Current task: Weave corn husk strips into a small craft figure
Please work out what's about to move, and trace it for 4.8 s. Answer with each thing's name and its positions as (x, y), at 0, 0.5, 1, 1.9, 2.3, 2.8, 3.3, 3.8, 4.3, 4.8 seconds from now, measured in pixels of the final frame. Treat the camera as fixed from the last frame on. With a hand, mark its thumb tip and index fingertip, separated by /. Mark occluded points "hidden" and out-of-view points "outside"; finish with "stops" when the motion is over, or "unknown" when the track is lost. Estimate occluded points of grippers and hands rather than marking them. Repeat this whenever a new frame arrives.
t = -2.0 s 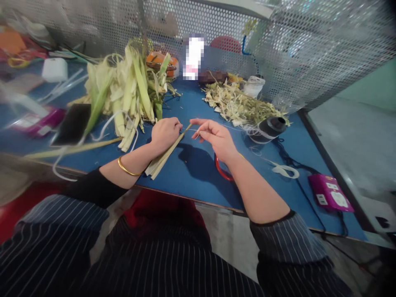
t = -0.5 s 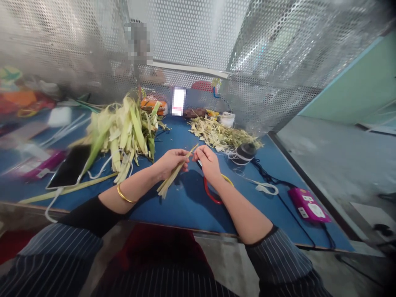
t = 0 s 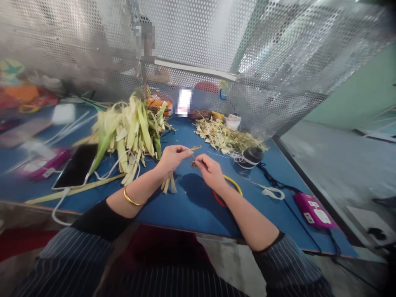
tied bunch of corn husk strips: (176, 163) (169, 154) (168, 149) (169, 144) (168, 145) (171, 163) (174, 166) (186, 168) (223, 147) (219, 138)
scissors with red and yellow handles: (222, 189) (216, 181) (215, 184) (197, 180) (194, 182) (210, 180) stops
left hand: (195, 151)/(191, 154) (184, 141)/(180, 145) (182, 140)/(180, 143) (179, 142)/(180, 143) (179, 141)/(179, 144) (186, 143)/(180, 146) (189, 146)/(186, 150) (185, 147)/(191, 146) (189, 150)/(188, 149) (197, 159)/(198, 161)
right hand: (196, 162)/(194, 166) (223, 189)/(222, 178) (221, 187)/(206, 175) (205, 161)/(181, 171) (202, 160)/(180, 171) (212, 181)/(214, 172) (193, 146)/(194, 152) (207, 153)/(199, 148) (212, 148)/(207, 148) (207, 146)/(205, 147)

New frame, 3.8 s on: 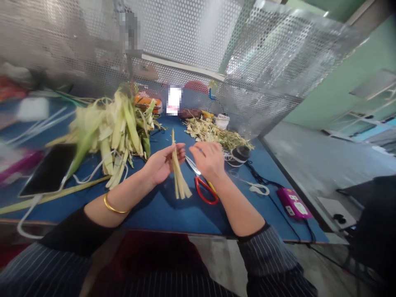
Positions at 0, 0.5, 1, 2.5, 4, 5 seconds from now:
tied bunch of corn husk strips: (177, 167) (213, 146) (210, 137) (194, 144) (189, 150) (186, 158)
left hand: (176, 146)/(182, 145) (180, 150)/(179, 148) (188, 158)/(189, 160) (193, 164)/(194, 166) (180, 146)/(184, 154) (184, 155)/(182, 166)
right hand: (198, 152)/(190, 147) (203, 147)/(198, 147) (199, 145)/(196, 146) (192, 149)/(189, 150) (196, 149)/(196, 152) (190, 155)/(190, 156)

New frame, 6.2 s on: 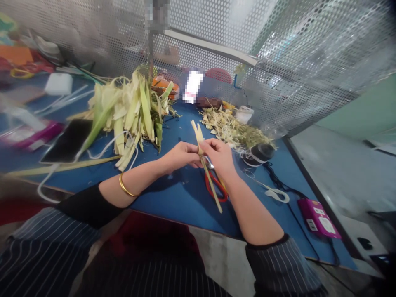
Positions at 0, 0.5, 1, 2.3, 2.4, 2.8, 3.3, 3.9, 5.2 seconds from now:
tied bunch of corn husk strips: (203, 157) (203, 160) (203, 161) (187, 145) (188, 145) (186, 147) (196, 146) (192, 151) (199, 156)
left hand: (203, 160)/(208, 160) (204, 163)/(206, 164) (200, 166)/(207, 166) (194, 137)/(196, 141) (193, 135)/(195, 139) (197, 138)/(203, 139) (200, 141)/(204, 138) (201, 144)/(199, 148) (207, 153)/(206, 157)
right hand: (203, 142)/(203, 148) (201, 142)/(203, 149) (198, 150)/(202, 147) (198, 150)/(200, 159) (202, 146)/(200, 153) (204, 146)/(201, 145) (214, 139)/(211, 143) (210, 142)/(207, 144) (206, 142)/(206, 149)

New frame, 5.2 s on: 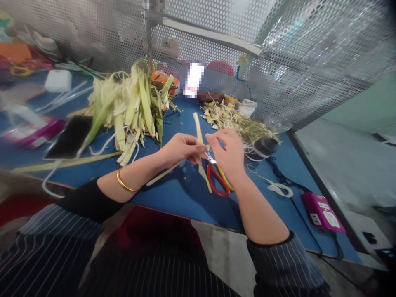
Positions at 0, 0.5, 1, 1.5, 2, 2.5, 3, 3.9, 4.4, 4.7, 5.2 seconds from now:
tied bunch of corn husk strips: (200, 151) (192, 151) (183, 144) (203, 142) (198, 146) (192, 143) (205, 147) (206, 142) (197, 138) stops
left hand: (208, 148)/(206, 152) (204, 147)/(201, 149) (194, 136)/(193, 134) (199, 135)/(201, 137) (200, 135)/(203, 140) (193, 132)/(197, 135) (209, 148)/(208, 156) (207, 148)/(205, 146) (201, 135)/(197, 136) (201, 137)/(198, 138) (202, 140)/(200, 140)
right hand: (207, 136)/(207, 143) (196, 153)/(194, 152) (186, 162)/(178, 156) (209, 140)/(207, 142) (201, 139)/(202, 147) (198, 152)/(192, 148) (208, 138)/(209, 147) (208, 136)/(212, 148) (210, 148)/(202, 143) (208, 144)/(205, 142) (226, 126)/(218, 129)

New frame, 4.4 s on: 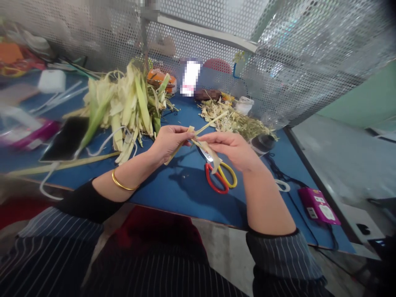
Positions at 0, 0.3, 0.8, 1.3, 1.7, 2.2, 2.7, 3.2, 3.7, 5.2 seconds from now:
left hand: (199, 134)/(195, 135) (199, 135)/(196, 136) (200, 138)/(199, 138) (202, 140)/(200, 140) (203, 140)/(201, 140) (202, 141)/(201, 140) (203, 141)/(202, 140) (203, 146)/(203, 145) (203, 149)/(202, 150) (202, 142)/(201, 144)
right hand: (208, 146)/(200, 141) (206, 142)/(203, 140) (223, 124)/(216, 127) (213, 131)/(208, 141) (208, 136)/(209, 150) (206, 139)/(208, 148) (205, 140)/(207, 145) (208, 137)/(206, 144) (206, 138)/(202, 140) (223, 125)/(220, 134)

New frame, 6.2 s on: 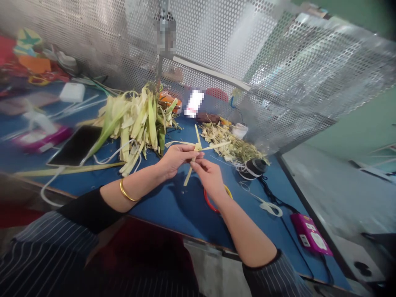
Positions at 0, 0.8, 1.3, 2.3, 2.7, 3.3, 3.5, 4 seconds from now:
tied bunch of corn husk strips: (197, 150) (196, 153) (199, 152) (200, 158) (207, 161) (205, 162) (207, 165) (201, 161)
left hand: (202, 154)/(202, 153) (198, 152)/(197, 152) (202, 152)/(196, 157) (204, 154)/(198, 162) (208, 164)/(201, 170) (210, 169)/(201, 179) (210, 170)/(200, 181) (205, 157)/(204, 164)
right hand: (193, 162)/(191, 166) (212, 150)/(212, 153) (213, 152)/(211, 156) (209, 154)/(205, 158) (208, 153)/(209, 163) (201, 158)/(202, 166) (202, 158)/(204, 165) (219, 150)/(214, 152)

